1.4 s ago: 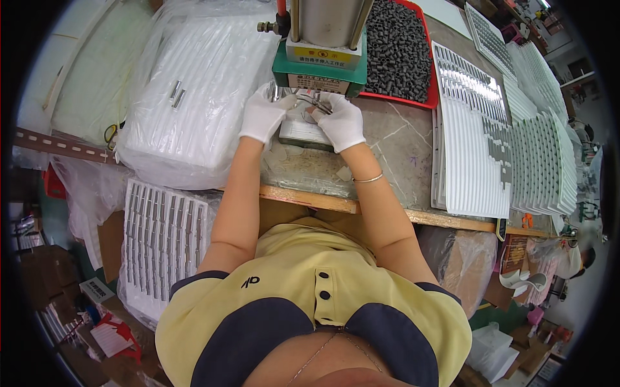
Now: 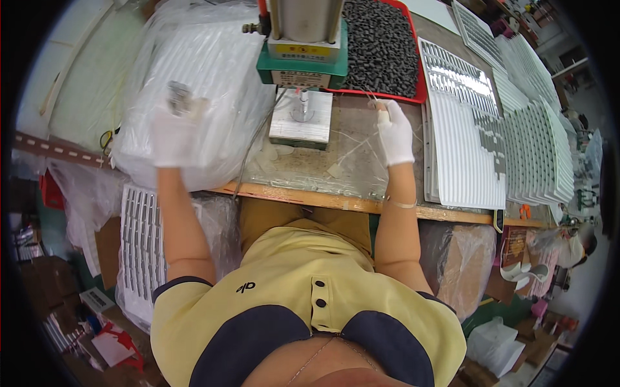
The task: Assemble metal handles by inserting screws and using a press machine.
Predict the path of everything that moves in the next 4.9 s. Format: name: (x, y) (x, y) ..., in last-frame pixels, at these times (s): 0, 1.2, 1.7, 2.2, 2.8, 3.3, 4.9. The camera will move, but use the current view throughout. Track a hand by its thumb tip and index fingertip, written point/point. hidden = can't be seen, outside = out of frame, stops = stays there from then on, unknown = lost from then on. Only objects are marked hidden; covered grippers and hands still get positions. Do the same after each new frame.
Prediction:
metal tweezers: (376, 102) (366, 144) (363, 134) (359, 123) (325, 108) (306, 111) (354, 123)
bunch of chrome tubes: (179, 97) (331, 144) (330, 140) (320, 135) (284, 105) (264, 118) (153, 310)
chrome tube: (304, 104) (304, 104) (304, 104) (304, 104) (302, 103) (278, 111) hidden
chrome tube: hidden (348, 145) (348, 144) (338, 140) (315, 120) (298, 106) (296, 114)
left hand: (202, 103)/(188, 98) (341, 148)/(338, 140) (348, 154)/(343, 144) (340, 152)/(334, 140) (302, 117)/(290, 102) (287, 130)/(276, 116) (165, 322)/(155, 312)
right hand: (375, 108)/(374, 105) (382, 146)/(382, 144) (468, 118)/(476, 123) (359, 130)/(364, 125) (320, 117)/(328, 115) (301, 122)/(314, 101) (346, 128)/(338, 126)

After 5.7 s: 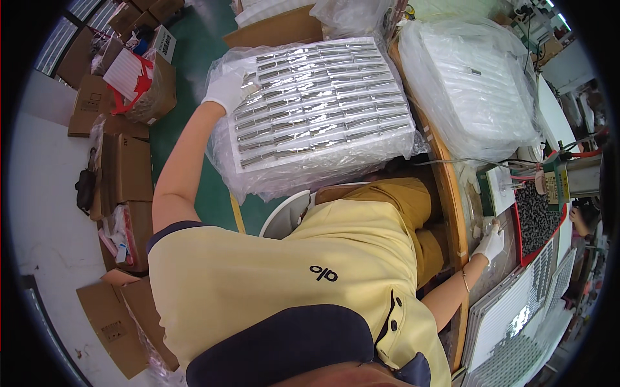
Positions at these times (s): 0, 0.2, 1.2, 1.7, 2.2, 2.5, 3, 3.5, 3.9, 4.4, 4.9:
metal tweezers: hidden hidden hidden hidden hidden hidden hidden hidden (493, 236) (524, 216) (518, 220)
bunch of chrome tubes: (249, 87) (245, 76) (244, 98) (243, 99) (235, 98) (236, 80) hidden hidden hidden hidden hidden
chrome tube: (507, 187) (507, 187) (507, 187) (507, 187) (507, 187) (507, 187) (507, 187) (507, 187) (507, 187) (505, 182) (512, 142)
left hand: (252, 90)/(245, 80) (248, 74)/(244, 67) (246, 99)/(242, 95) (246, 100)/(243, 97) (238, 107)/(235, 102) (241, 83)/(238, 77) (250, 91)/(242, 73) (429, 72)/(435, 61) (491, 110)/(490, 104) (501, 196)/(507, 174) (513, 149)/(509, 143)
right hand: (499, 224)/(494, 219) (498, 222)/(492, 222) (494, 223)/(491, 218) (494, 222)/(490, 221) (495, 220)/(490, 219) (495, 220)/(490, 220) (490, 222)/(489, 218) (492, 224)/(490, 223) (499, 237)/(493, 228) (524, 219)/(523, 218) (524, 225)/(522, 225)

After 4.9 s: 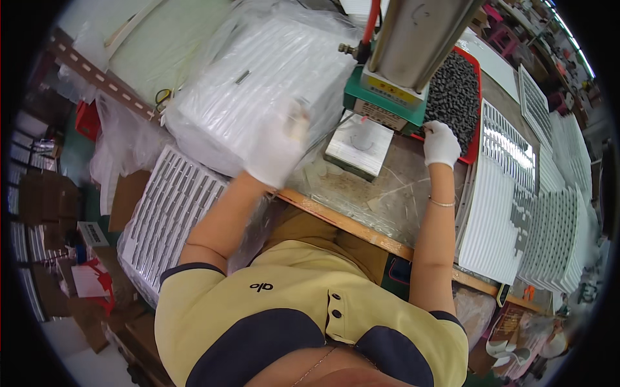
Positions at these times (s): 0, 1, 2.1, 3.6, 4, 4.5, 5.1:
metal tweezers: (419, 131) (410, 166) (507, 201) (437, 214) (414, 200) (365, 133) (370, 180)
chrome tube: (298, 114) (348, 156) hidden hidden (381, 200) (327, 157) (350, 188)
chrome tube: (242, 77) (376, 160) (395, 172) (404, 223) (395, 201) (363, 127) (361, 134)
left hand: (307, 117)/(301, 114) (364, 165)/(366, 159) (387, 177)/(388, 172) (397, 232)/(393, 217) (398, 212)/(396, 202) (327, 161)/(332, 160) (356, 195)/(360, 171)
right hand: (429, 128)/(428, 129) (415, 178)/(418, 168) (504, 206)/(512, 211) (438, 212)/(436, 213) (406, 202)/(413, 196) (355, 138)/(368, 130) (363, 181)/(364, 172)

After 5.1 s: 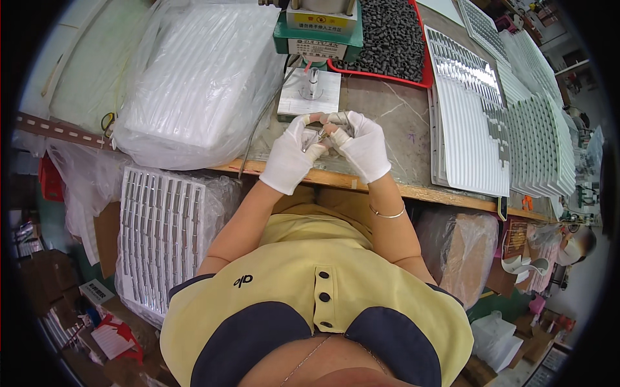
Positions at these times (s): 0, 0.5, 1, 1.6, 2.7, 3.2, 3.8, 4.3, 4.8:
metal tweezers: (334, 126) (380, 116) (332, 108) hidden (241, 106) (257, 121) (250, 142) (244, 162) (244, 147)
white grooved foam tray in plastic wrap: (201, 75) (201, 75) (201, 75) (201, 75) (201, 75) (179, 100) (105, 211) (96, 265) (125, 256)
chrome tube: (316, 140) (288, 103) hidden hidden hidden hidden hidden hidden hidden
left hand: (325, 145)/(321, 121) (303, 105)/(291, 92) (317, 138)/(323, 131) (137, 274)/(131, 269) (143, 185)/(154, 184) (123, 156)/(126, 167) (61, 325)/(60, 316) unknown
right hand: (327, 128)/(325, 120) (356, 118)/(361, 107) (317, 111)/(310, 111) (265, 147)/(269, 140) (241, 114)/(231, 105) (239, 140)/(235, 102) (215, 71)/(236, 30) (232, 177)/(234, 174) (233, 163)/(233, 166)

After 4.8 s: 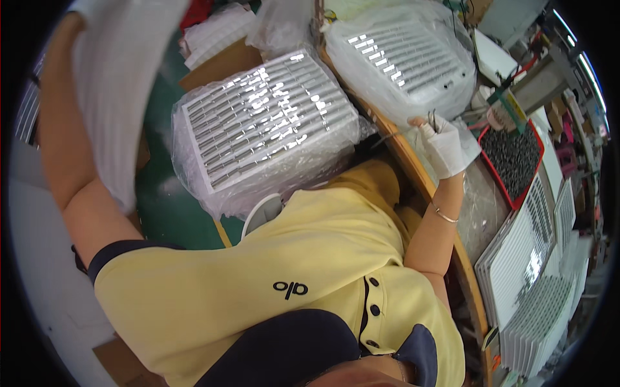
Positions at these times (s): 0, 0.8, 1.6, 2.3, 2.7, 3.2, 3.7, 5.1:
metal tweezers: (432, 121) (436, 165) (367, 127) (360, 122) (361, 114) (400, 138) (439, 188) (498, 186)
white grooved foam tray in plastic wrap: (240, 79) (261, 113) (280, 115) (264, 120) (269, 107) (294, 99) stops
chrome tube: hidden (331, 68) (263, 94) (154, 169) (207, 137) (298, 97) (352, 103) hidden
right hand: (418, 120)/(411, 122) (427, 162)/(424, 162) (351, 127)/(364, 140) (346, 130)/(352, 133) (357, 120)/(364, 113) (386, 137)/(392, 132) (431, 181)/(432, 177) (498, 188)/(499, 192)

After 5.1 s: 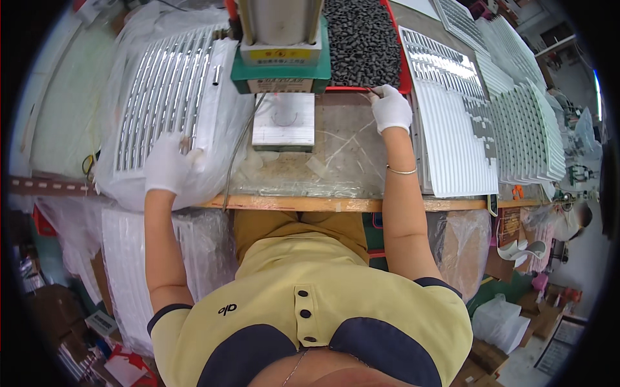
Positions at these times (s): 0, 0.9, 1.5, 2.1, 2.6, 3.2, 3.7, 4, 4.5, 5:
metal tweezers: (370, 91) (374, 106) (389, 166) (371, 153) (352, 140) (287, 105) (363, 92) (359, 85) (343, 125) (427, 78)
chrome tube: (186, 146) (264, 142) (372, 163) (346, 156) (332, 152) (286, 100) (289, 108) stops
chrome tube: hidden hidden hidden hidden hidden (170, 147) (170, 147) (213, 136) (318, 130) (338, 140)
left hand: (194, 152)/(184, 146) (264, 149)/(261, 141) (362, 170)/(363, 160) (341, 166)/(341, 154) (332, 163)/(328, 149) (185, 149)/(171, 141) (182, 154)/(171, 152) (218, 148)/(213, 139) (319, 140)/(317, 133) (334, 151)/(333, 142)
right hand: (372, 95)/(377, 94) (380, 119)/(380, 116) (396, 173)/(399, 167) (484, 157)/(490, 164) (344, 148)/(349, 136) (283, 117)/(294, 102) (363, 94)/(368, 94) (361, 88)/(366, 88) (356, 128)/(354, 124) (417, 77)/(425, 81)

